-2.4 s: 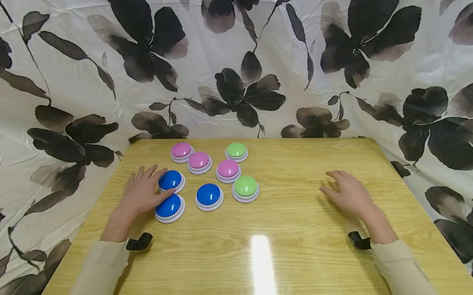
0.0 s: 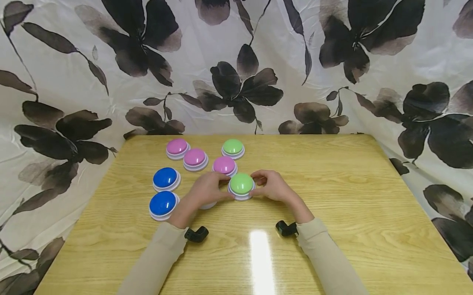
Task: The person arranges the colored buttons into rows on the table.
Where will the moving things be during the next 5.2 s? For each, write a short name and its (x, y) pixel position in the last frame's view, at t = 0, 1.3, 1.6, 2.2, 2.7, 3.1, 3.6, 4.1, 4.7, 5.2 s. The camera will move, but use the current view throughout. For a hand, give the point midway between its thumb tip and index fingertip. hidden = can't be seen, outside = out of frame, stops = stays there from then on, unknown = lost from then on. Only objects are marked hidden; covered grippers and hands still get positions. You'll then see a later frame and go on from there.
green button: (242, 186) (244, 181) (251, 172) (262, 159) stops
left hand: (227, 187) (230, 181) (237, 173) (250, 161) (251, 162) (252, 162) (250, 163) (249, 162) (245, 157) (225, 154)
right hand: (243, 185) (244, 180) (251, 172) (261, 160) (261, 160) (261, 161) (259, 162) (259, 161) (259, 161) (252, 155)

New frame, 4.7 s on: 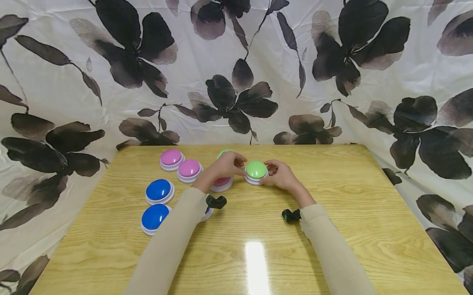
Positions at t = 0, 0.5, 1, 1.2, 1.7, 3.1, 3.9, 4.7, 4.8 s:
pink button: (220, 180) (220, 180) (220, 180) (220, 180) (218, 179) (222, 175) (258, 163) (284, 163) (285, 164)
left hand: (240, 167) (220, 164) (207, 169) (206, 171) (209, 176) (214, 173) (246, 159) (273, 163) (275, 163)
right hand: (254, 171) (247, 165) (225, 171) (221, 174) (218, 176) (220, 174) (254, 163) (279, 163) (281, 163)

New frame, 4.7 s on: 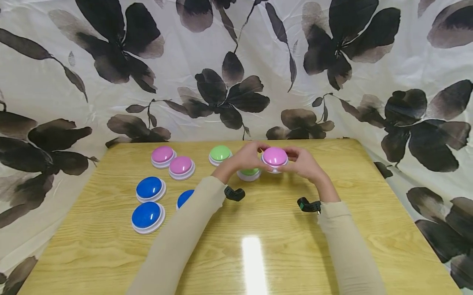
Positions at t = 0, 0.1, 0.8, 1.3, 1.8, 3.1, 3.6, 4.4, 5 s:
pink button: (275, 159) (276, 160) (275, 164) (275, 166) (274, 166) (269, 169) stops
left hand: (265, 159) (267, 159) (267, 164) (265, 165) (265, 167) (251, 154) (227, 162) (189, 184) (177, 195)
right hand: (271, 159) (273, 159) (272, 163) (270, 165) (270, 166) (268, 157) (244, 157) (206, 183) (189, 192)

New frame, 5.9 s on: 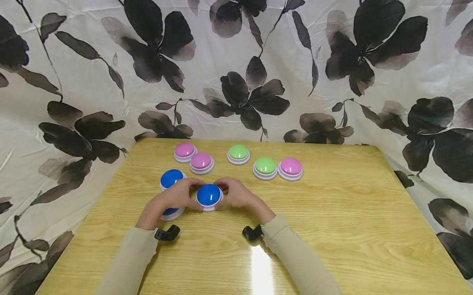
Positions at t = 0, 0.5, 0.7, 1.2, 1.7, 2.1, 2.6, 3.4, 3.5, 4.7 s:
blue button: (209, 197) (209, 195) (211, 193) (222, 186) (248, 174) (271, 166) (295, 160) (316, 158) (318, 160) (318, 168)
left hand: (201, 195) (201, 193) (202, 191) (213, 183) (238, 172) (260, 165) (282, 159) (304, 157) (305, 158) (306, 165)
right hand: (207, 195) (208, 194) (209, 192) (220, 183) (244, 173) (267, 166) (289, 160) (310, 158) (311, 159) (312, 167)

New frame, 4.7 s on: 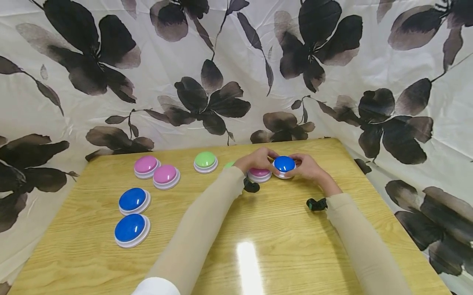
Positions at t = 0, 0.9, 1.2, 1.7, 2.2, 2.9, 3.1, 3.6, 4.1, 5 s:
left hand: (273, 165) (273, 166) (268, 159) (246, 156) (221, 172) (202, 183) (200, 177) (193, 162) (192, 160) (196, 164)
right hand: (279, 166) (278, 167) (278, 161) (266, 158) (243, 172) (212, 178) (204, 174) (200, 161) (201, 158) (203, 162)

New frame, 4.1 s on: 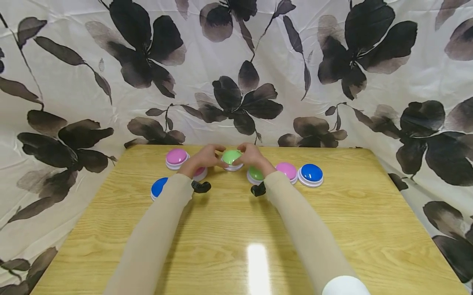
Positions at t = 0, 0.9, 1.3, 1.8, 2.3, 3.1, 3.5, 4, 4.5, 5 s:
green button: (232, 159) (231, 160) (231, 159) (235, 151) (253, 145) (294, 148) (311, 151) (328, 158) (336, 164) (340, 168)
left hand: (220, 157) (223, 161) (223, 160) (228, 153) (245, 147) (287, 151) (302, 154) (315, 157) (323, 163) (327, 167)
right hand: (229, 156) (230, 160) (229, 160) (232, 153) (249, 147) (291, 149) (307, 153) (321, 159) (328, 165) (334, 169)

